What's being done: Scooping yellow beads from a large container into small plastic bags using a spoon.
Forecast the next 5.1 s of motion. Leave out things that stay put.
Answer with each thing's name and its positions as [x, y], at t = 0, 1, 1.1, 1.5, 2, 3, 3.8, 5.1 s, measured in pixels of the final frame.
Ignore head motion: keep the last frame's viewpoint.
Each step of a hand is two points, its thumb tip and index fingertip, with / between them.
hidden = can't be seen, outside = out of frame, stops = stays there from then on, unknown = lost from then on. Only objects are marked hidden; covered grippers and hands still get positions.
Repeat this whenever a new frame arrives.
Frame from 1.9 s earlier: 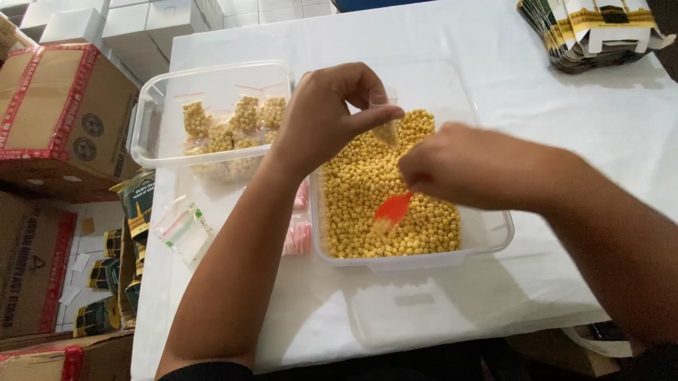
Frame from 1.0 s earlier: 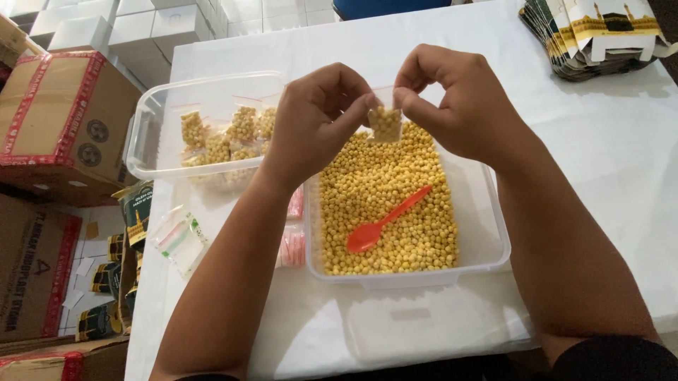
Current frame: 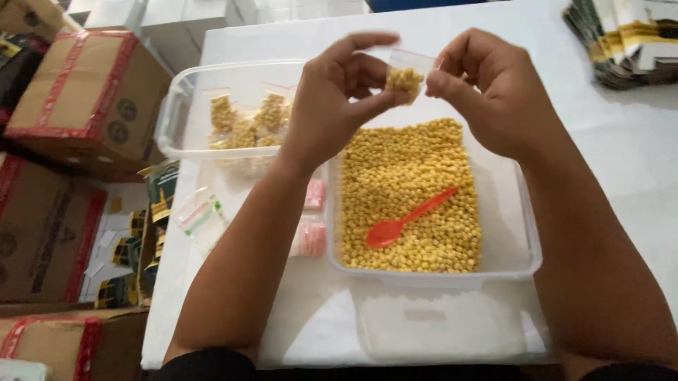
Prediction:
small clear zip bag: hidden hidden hidden hidden [261, 178] [349, 151] [415, 99] [413, 111]
left hand: [411, 96]/[399, 44] [275, 208]/[281, 188] [256, 208]/[254, 220] [271, 215]/[255, 212] [256, 199]/[239, 200] [334, 142]/[345, 153] [431, 104]/[415, 109] [406, 103]/[400, 114]
right hand: [428, 76]/[440, 78] [414, 99]/[421, 101] [417, 96]/[423, 97] [417, 99]/[425, 101] [412, 109]/[423, 114] [411, 127]/[407, 121] [402, 108]/[430, 124] [415, 104]/[419, 119]

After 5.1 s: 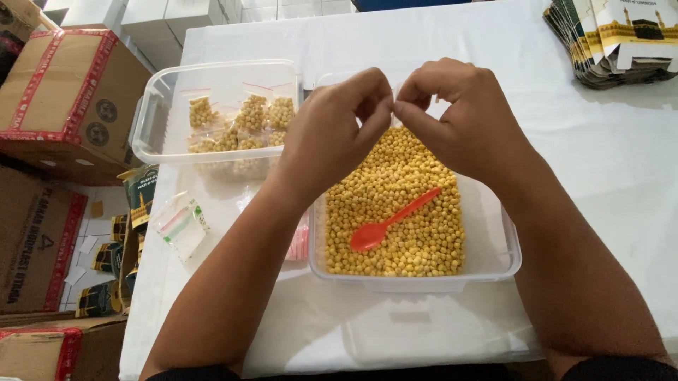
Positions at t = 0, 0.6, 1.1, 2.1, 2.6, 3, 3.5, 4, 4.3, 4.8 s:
red plastic spoon: [391, 221] [391, 221] [391, 221] [367, 198] [387, 215] [391, 207] [399, 217] [474, 140] [479, 110] [471, 116]
small clear zip bag: [394, 112] [389, 108] [398, 108] [388, 105] [386, 106] [385, 108] [384, 108] [390, 127] [394, 135] [394, 140]
left hand: [386, 104]/[381, 115] [400, 110]/[387, 105] [413, 116]/[415, 87] [407, 119]/[401, 82] [404, 119]/[401, 83] [403, 117]/[401, 86] [404, 121]/[400, 85] [415, 143]/[405, 105] [419, 155]/[411, 124] [415, 159]/[413, 127]
right hand: [396, 106]/[400, 120] [403, 115]/[400, 119] [397, 98]/[425, 115] [391, 195]/[408, 204] [401, 203]/[408, 216] [411, 194]/[418, 207] [417, 204]/[426, 218] [504, 137]/[499, 141] [511, 102]/[512, 109] [493, 106]/[514, 119]

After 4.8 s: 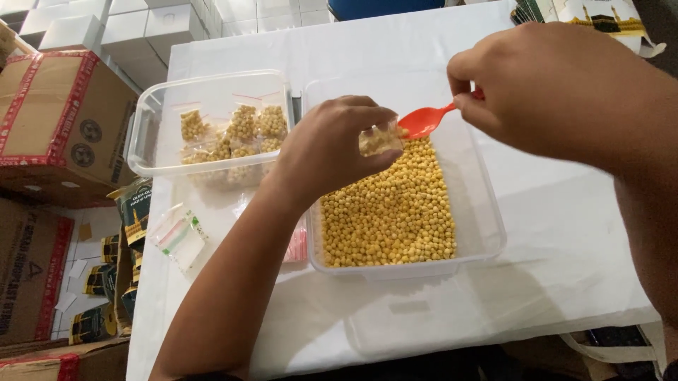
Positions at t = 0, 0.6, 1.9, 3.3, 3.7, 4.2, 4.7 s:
red plastic spoon: [447, 109] [396, 227] [454, 103] [457, 84] [390, 230] [425, 161] [458, 99]
small clear zip bag: [379, 137] [370, 96] [378, 128] [379, 119] [367, 96] [367, 112] [374, 126]
left hand: [399, 153]/[395, 123] [383, 93]/[380, 78] [406, 139]/[396, 115] [401, 123]/[393, 106] [370, 82]/[376, 70] [393, 120]/[387, 101] [400, 138]/[390, 113]
right hand: [466, 98]/[486, 109] [408, 208]/[426, 219] [470, 99]/[480, 98] [474, 78]/[509, 83] [396, 213]/[418, 223] [437, 159]/[453, 165] [472, 97]/[482, 100]

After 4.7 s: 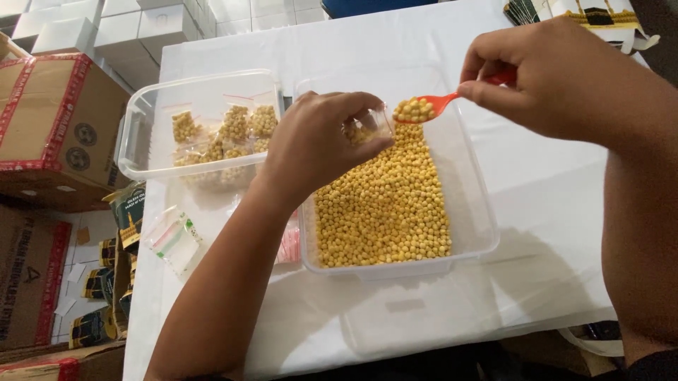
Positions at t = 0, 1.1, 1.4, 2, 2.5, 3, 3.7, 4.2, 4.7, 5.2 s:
red plastic spoon: [449, 97] [438, 100] [438, 100] [409, 195] [393, 213] stops
small clear zip bag: [366, 126] [364, 129] [365, 129] [363, 134] [357, 122] [377, 107] [382, 121] [368, 101] [267, 55] [200, 130]
left hand: [392, 138]/[381, 112] [393, 137]/[381, 116] [393, 138]/[380, 117] [397, 136]/[359, 122] [390, 130]/[349, 109] [365, 89]/[359, 98] [374, 102]/[364, 118] [377, 105]/[348, 89] [273, 67]/outside [180, 95]/[135, 72]
right hand: [464, 94]/[474, 98] [445, 97]/[461, 102] [447, 97]/[464, 101] [423, 187]/[432, 194] [375, 111]/[377, 118] [396, 78]/[397, 82] [370, 100]/[382, 103] [389, 83]/[392, 90] [383, 72]/[389, 91] [376, 86]/[389, 100]

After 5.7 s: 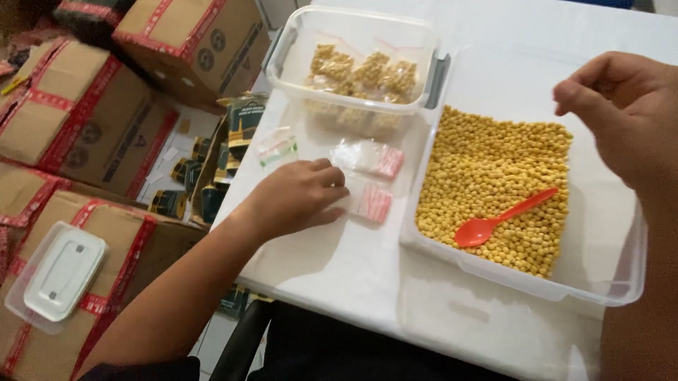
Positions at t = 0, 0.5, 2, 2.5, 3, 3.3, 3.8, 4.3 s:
small clear zip bag: hidden [360, 201] [565, 88] [572, 90] [568, 95] [566, 101] [593, 88] [576, 104]
left hand: [342, 209]/[342, 197] [324, 207]/[336, 204] [597, 71]/[606, 55] [596, 84]/[583, 93] [563, 103]/[541, 104] [547, 109]/[532, 109] [570, 122]/[623, 57] [580, 113]/[605, 87]
right hand: [557, 84]/[562, 97] [560, 86]/[562, 97] [590, 104]/[577, 116] [550, 99]/[571, 111] [573, 103]/[570, 117] [580, 104]/[583, 119] [586, 94]/[594, 96] [556, 98]/[598, 118]

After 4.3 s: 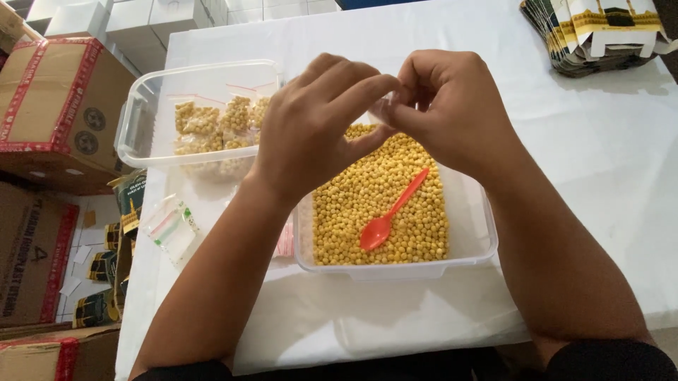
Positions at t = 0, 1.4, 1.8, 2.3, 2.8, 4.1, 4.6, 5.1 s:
red plastic spoon: [391, 214] [393, 213] [374, 201] [376, 230] [378, 239] [448, 105] [443, 108] [383, 221]
small clear zip bag: [382, 107] [374, 105] [371, 104] [367, 106] [370, 111] [372, 132] [375, 110] [355, 77]
left hand: [391, 112]/[388, 90] [397, 122]/[383, 85] [386, 123]/[385, 87] [390, 127]/[382, 87] [389, 127]/[381, 95] [396, 150]/[392, 121] [389, 120]/[386, 90] [371, 87]/[360, 55]
right hand: [369, 105]/[404, 112] [396, 210]/[390, 204] [385, 199]/[396, 210] [383, 225]/[398, 232] [396, 224]/[406, 237] [473, 98]/[472, 113] [480, 102]/[488, 119] [391, 216]/[410, 227]

